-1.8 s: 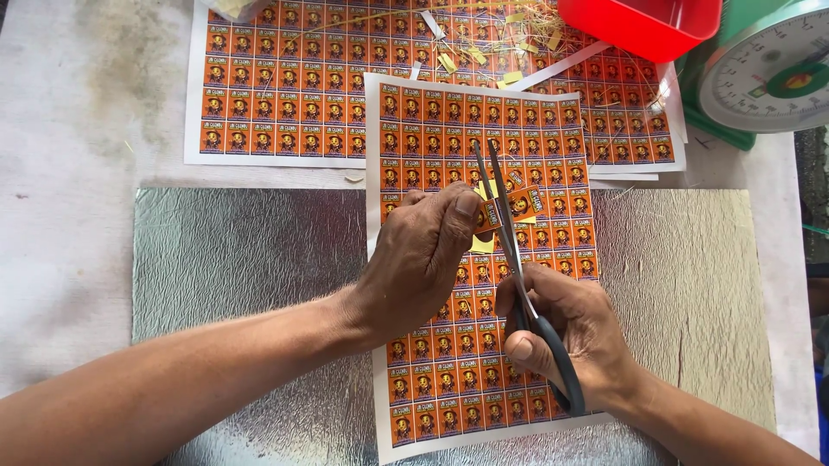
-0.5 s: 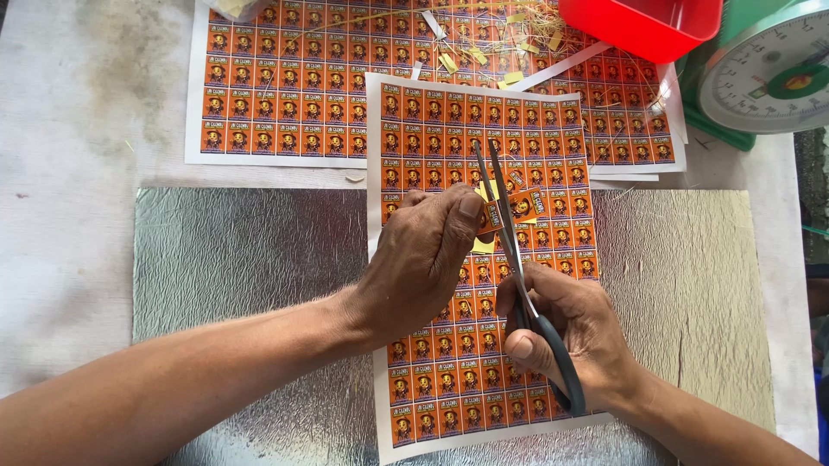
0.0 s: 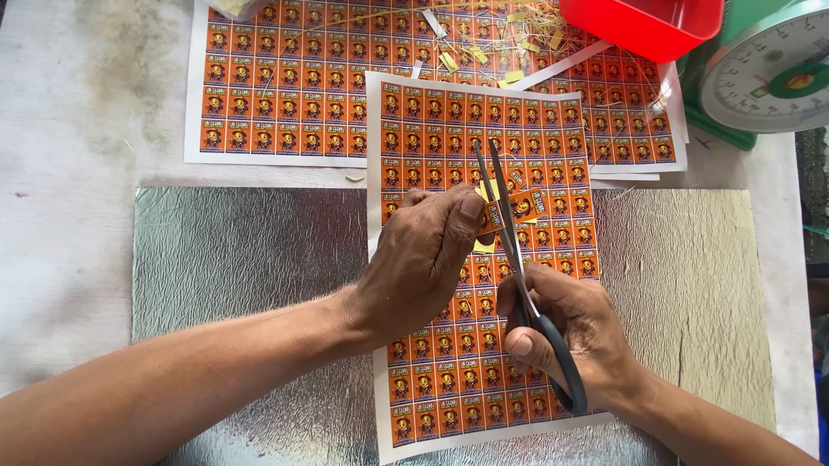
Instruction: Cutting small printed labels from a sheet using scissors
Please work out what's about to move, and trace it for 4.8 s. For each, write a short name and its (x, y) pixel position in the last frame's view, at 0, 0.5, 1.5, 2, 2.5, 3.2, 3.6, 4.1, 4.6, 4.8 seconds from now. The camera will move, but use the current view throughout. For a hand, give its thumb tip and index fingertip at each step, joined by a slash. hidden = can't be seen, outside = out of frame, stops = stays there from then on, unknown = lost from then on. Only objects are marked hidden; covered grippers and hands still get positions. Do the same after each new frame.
short strip of orange labels: (506, 210) (507, 210) (505, 210) (506, 209) (480, 209) (488, 214) (487, 216) (487, 215) (487, 214) (494, 212)

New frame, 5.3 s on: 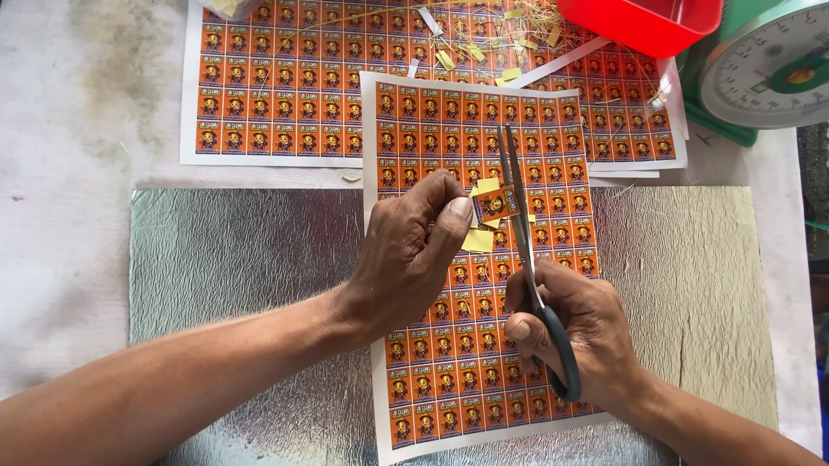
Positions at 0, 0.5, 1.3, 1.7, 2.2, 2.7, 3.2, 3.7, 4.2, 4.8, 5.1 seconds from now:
black-handled scissors: (530, 274) (531, 275) (518, 291) (517, 289) stops
short strip of orange labels: (494, 205) (496, 204) (492, 181) (509, 196) (511, 198) stops
left hand: (465, 200)/(452, 234) (467, 200)/(461, 229) (461, 190)/(451, 220) (478, 204)/(472, 226) (482, 207)/(480, 226) (483, 210)/(478, 228) (486, 210)/(478, 231) stops
right hand: (505, 319)/(514, 316) (506, 318)/(515, 315) (500, 344)/(504, 328) (496, 336)/(502, 325) (498, 335)/(501, 325) (499, 333)/(502, 323) (502, 334)/(503, 326) (498, 330)/(505, 325) (496, 330)/(507, 325) stops

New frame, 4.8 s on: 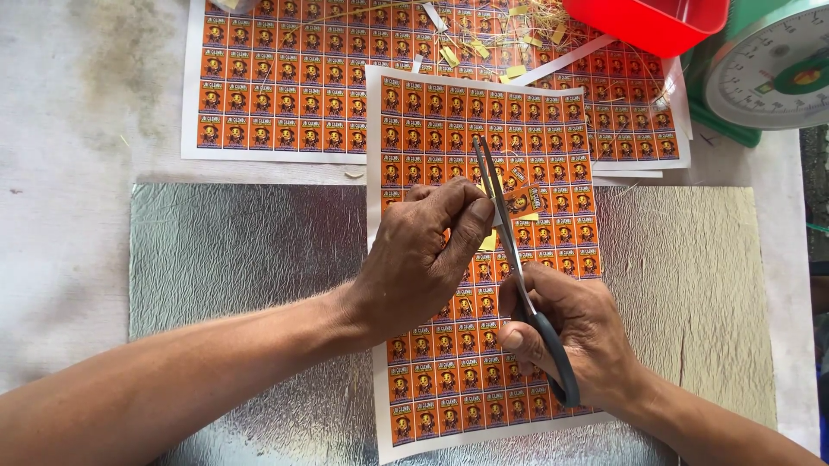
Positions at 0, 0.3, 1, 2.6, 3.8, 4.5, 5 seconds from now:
black-handled scissors: (521, 283) (520, 281) (527, 276) (569, 272) (570, 268) (563, 269) (562, 269)
left hand: (487, 206)/(475, 235) (486, 205)/(477, 231) (483, 201)/(476, 231) (453, 2)/outside (467, 188)/(482, 184) (479, 190)/(534, 185) (474, 185)/(507, 198)
right hand: (496, 326)/(510, 325) (495, 322)/(508, 320) (503, 325)/(512, 315) (556, 329)/(534, 301) (561, 325)/(534, 301) stops

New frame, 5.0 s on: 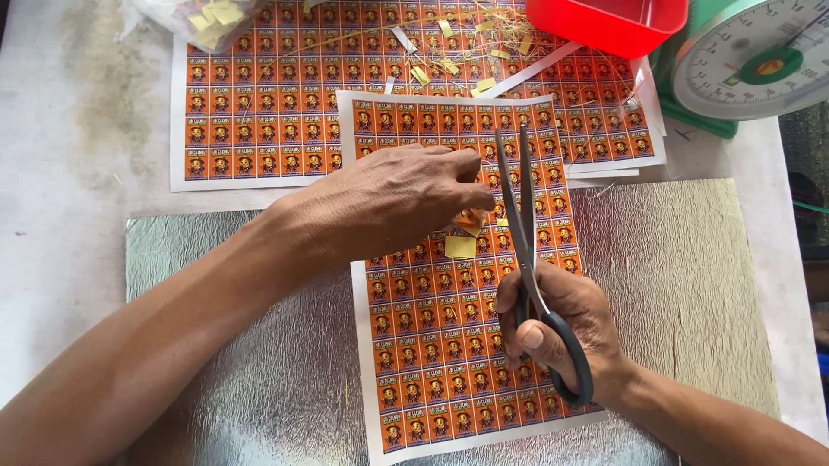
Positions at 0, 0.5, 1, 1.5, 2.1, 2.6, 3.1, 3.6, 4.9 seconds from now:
pile of cut yellow-backed labels: (464, 228) (464, 221) (452, 188) (457, 189) (448, 187) (440, 186) (431, 184) (422, 182) hidden
left hand: (446, 199)/(479, 209) (460, 251)/(473, 183) (433, 198)/(455, 160) (443, 204)/(465, 201) (460, 206)/(428, 139) (412, 177)/(422, 182) (410, 193)/(417, 171) (425, 210)/(419, 165) unknown

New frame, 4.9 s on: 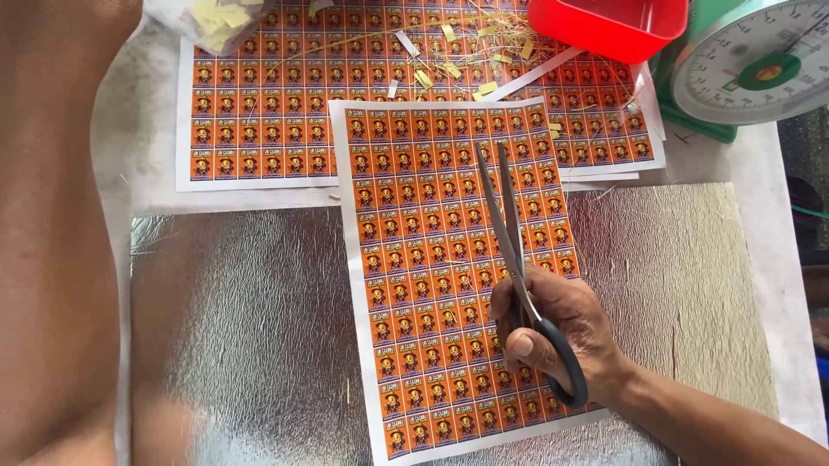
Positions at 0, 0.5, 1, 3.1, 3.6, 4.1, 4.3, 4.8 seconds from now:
black-handled scissors: (519, 282) (528, 275) (566, 252) (549, 327) (610, 273) (619, 231) (619, 238) (620, 231)
orange label sheet with one trimmed edge: (464, 272) (464, 272) (464, 272) hidden hidden (391, 165) (403, 136) (410, 129)
right hand: (513, 339)/(495, 314) (522, 335)/(501, 310) (581, 278)/(533, 288) (577, 404)/(522, 378) (583, 334)/(555, 296) (543, 278)/(569, 239) (542, 280)/(572, 246) (544, 269)/(577, 238)

